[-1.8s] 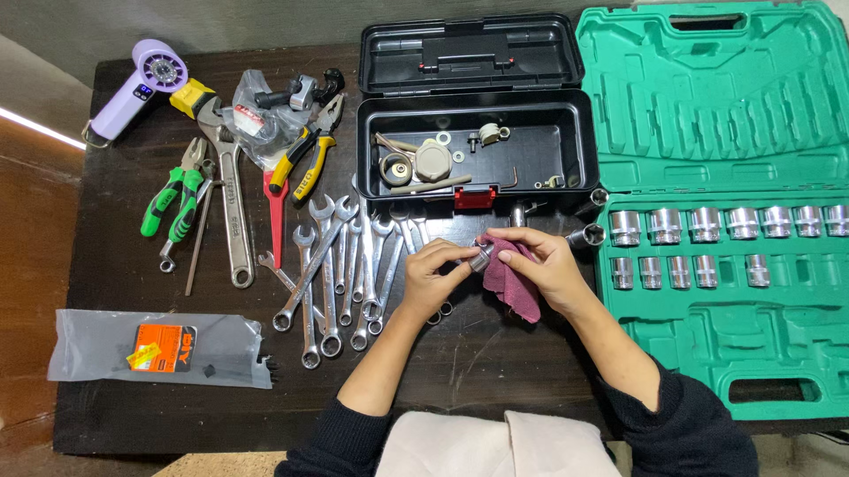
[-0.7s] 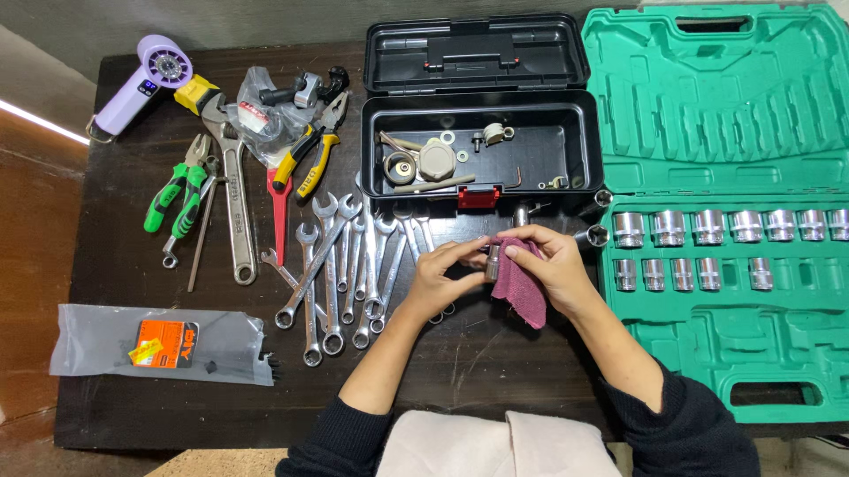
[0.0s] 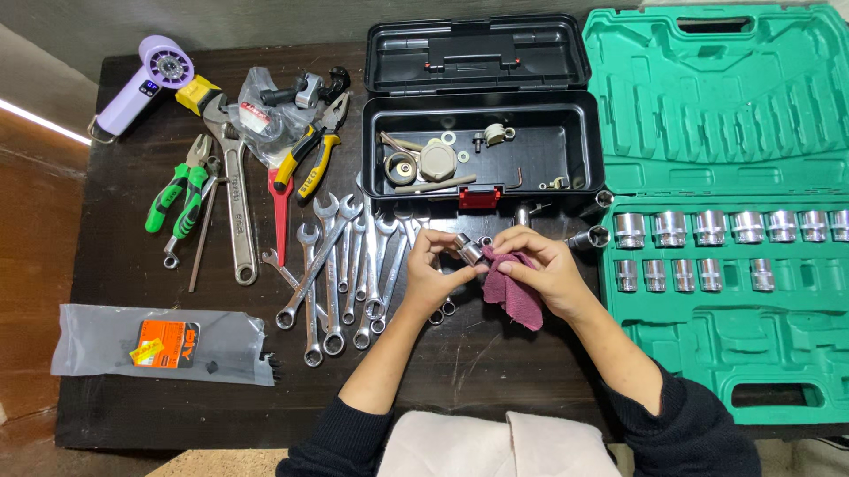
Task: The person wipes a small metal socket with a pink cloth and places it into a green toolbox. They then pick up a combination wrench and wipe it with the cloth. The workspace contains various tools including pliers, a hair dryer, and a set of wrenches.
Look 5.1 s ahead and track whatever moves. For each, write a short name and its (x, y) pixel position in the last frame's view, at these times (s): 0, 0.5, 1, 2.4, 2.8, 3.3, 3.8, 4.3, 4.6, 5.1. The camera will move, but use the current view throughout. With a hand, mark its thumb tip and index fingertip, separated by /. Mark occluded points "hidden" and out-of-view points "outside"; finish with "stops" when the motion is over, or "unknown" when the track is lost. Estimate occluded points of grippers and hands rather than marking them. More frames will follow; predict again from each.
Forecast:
small chrome socket: (468, 250) (469, 253) (470, 253) (472, 264) stops
pink cloth: (512, 288) (512, 290) (510, 282) (505, 285) (514, 279) (514, 279) (517, 277) (514, 256) (514, 276) (515, 280)
left hand: (482, 271)/(452, 239) (479, 268)/(451, 246) (474, 265)/(449, 248) (473, 278)/(459, 264) (474, 274)/(466, 257) (476, 276)/(469, 265) (476, 278)/(469, 264) (472, 273)/(462, 263) (469, 275)/(468, 252) (469, 266)/(466, 268)
right hand: (502, 268)/(497, 257) (499, 272)/(495, 262) (501, 264)/(502, 254) (496, 272)/(495, 262) (500, 269)/(500, 258) (506, 269)/(500, 256) (501, 273)/(505, 264) (495, 284)/(494, 273) (499, 273)/(501, 260) (501, 275)/(502, 261)

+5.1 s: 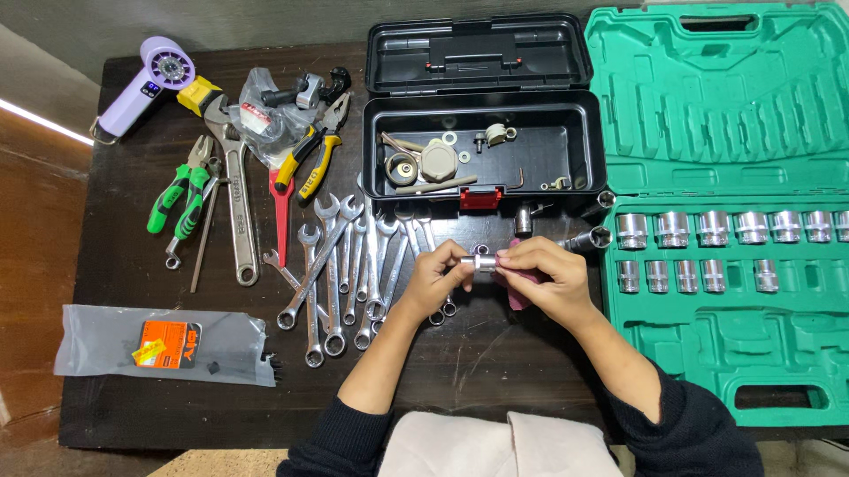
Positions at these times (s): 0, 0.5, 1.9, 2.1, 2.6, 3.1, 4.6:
left hand: (471, 265)/(468, 266) (466, 254)/(461, 276) (460, 256)/(467, 284) (454, 255)/(464, 283) (452, 253)/(460, 270) (476, 261)/(476, 243) (477, 267)/(476, 238)
right hand: (503, 273)/(504, 259) (506, 276)/(500, 259) (500, 274)/(498, 259) (501, 272)/(499, 256) (532, 235)/(525, 225) (517, 243)/(515, 231) (511, 256)/(511, 235)

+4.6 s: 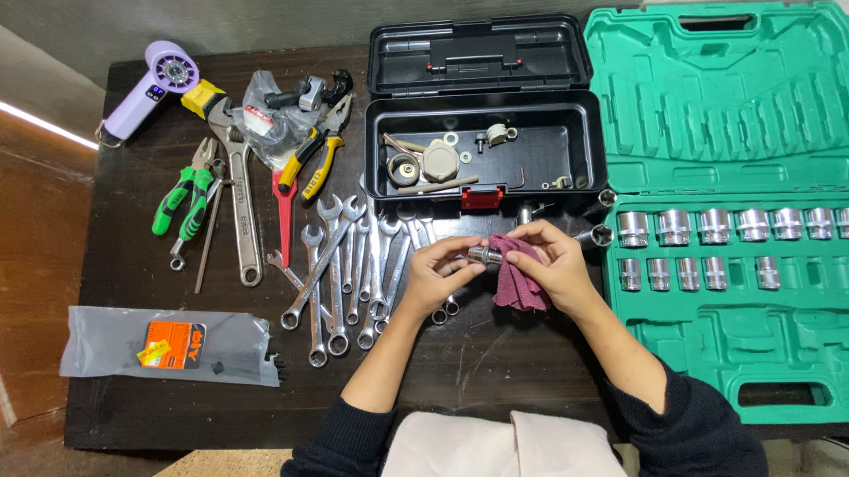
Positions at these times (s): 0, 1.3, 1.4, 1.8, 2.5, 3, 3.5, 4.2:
left hand: (478, 268)/(477, 239) (478, 265)/(473, 250) (479, 266)/(475, 250) (487, 271)/(479, 249) (486, 276)/(484, 250) (490, 277)/(487, 239) stops

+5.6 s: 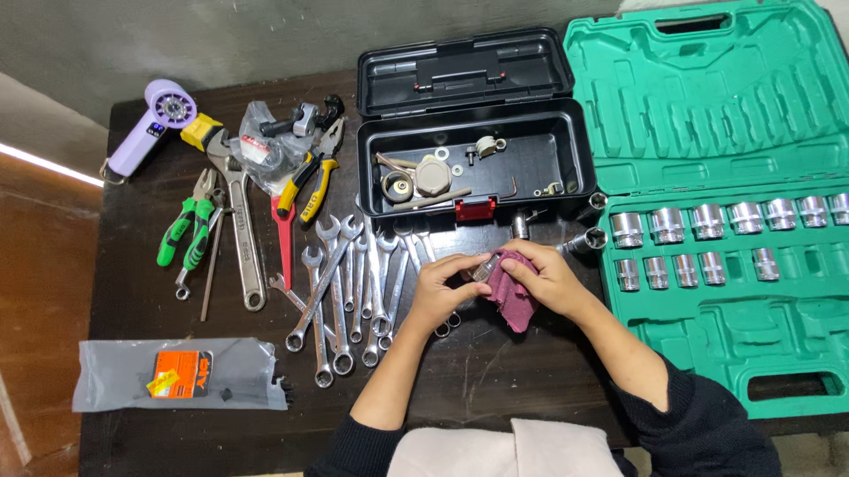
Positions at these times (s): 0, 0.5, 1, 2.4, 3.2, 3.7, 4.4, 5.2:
small chrome socket: (486, 269) (485, 280) (490, 277) (481, 274) (474, 276) (459, 265) (478, 261) (480, 266)
left hand: (490, 292)/(487, 257) (488, 295)/(489, 272) (486, 293)/(480, 269) (482, 292)/(470, 270) (487, 300)/(465, 261) (477, 282)/(446, 260) (469, 272)/(460, 264) (473, 277)/(463, 267)
right hand: (504, 263)/(496, 261) (503, 274)/(497, 267) (507, 267)/(495, 257) (501, 275)/(495, 253) (501, 282)/(484, 257) (503, 283)/(490, 275) (508, 268)/(505, 255) (505, 275)/(506, 260)

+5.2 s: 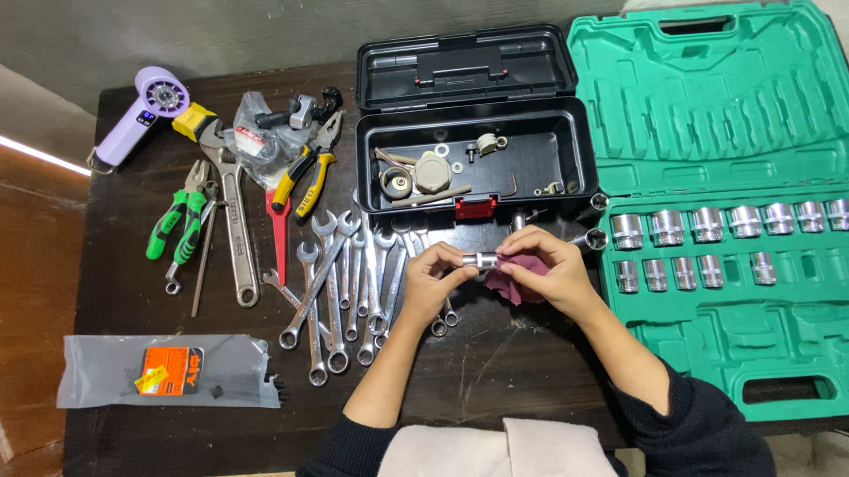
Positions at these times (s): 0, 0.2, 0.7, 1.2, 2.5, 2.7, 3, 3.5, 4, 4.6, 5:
pink cloth: (516, 278) (518, 276) (516, 277) (518, 277) (523, 279) (524, 278) (518, 280) (523, 275) (511, 278) (508, 276) (501, 291)
left hand: (473, 272)/(463, 262) (472, 271)/(460, 262) (468, 266)/(457, 261) (474, 273)/(462, 266) (475, 274)/(465, 265) (476, 274)/(464, 265) (471, 268)/(460, 258) (476, 271)/(465, 260) (475, 272)/(458, 253) stops
right hand: (506, 271)/(508, 256) (504, 269)/(507, 252) (500, 278)/(503, 255) (509, 272)/(506, 254) (510, 271)/(507, 256) (510, 272)/(507, 256) (506, 272)/(501, 253) (506, 270)/(509, 256) (506, 276)/(499, 259) (502, 283)/(500, 265) (493, 296)/(487, 279)

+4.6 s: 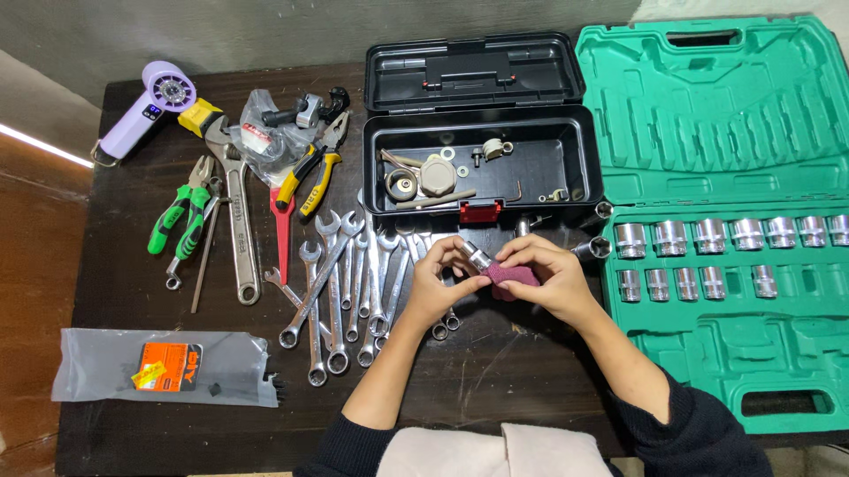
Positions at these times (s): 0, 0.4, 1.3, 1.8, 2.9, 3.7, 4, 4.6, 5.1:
small chrome socket: (475, 256) (470, 264) (481, 259) (486, 268) (476, 269) (505, 251) (663, 262) outside outside
pink cloth: (511, 280) (504, 295) (518, 283) (522, 277) (522, 271) (521, 257) stops
left hand: (486, 282)/(468, 247) (479, 283)/(465, 250) (483, 279)/(471, 249) (476, 277)/(467, 273) (483, 279)/(478, 245) (491, 238)/(507, 229) (650, 242)/(665, 239) (848, 261)/outside outside
right hand: (506, 287)/(504, 268) (496, 299)/(491, 281) (512, 283)/(509, 266) (516, 277)/(512, 266) (516, 272)/(513, 256) (550, 298)/(564, 255) (677, 287)/(704, 259) (842, 302)/outside outside

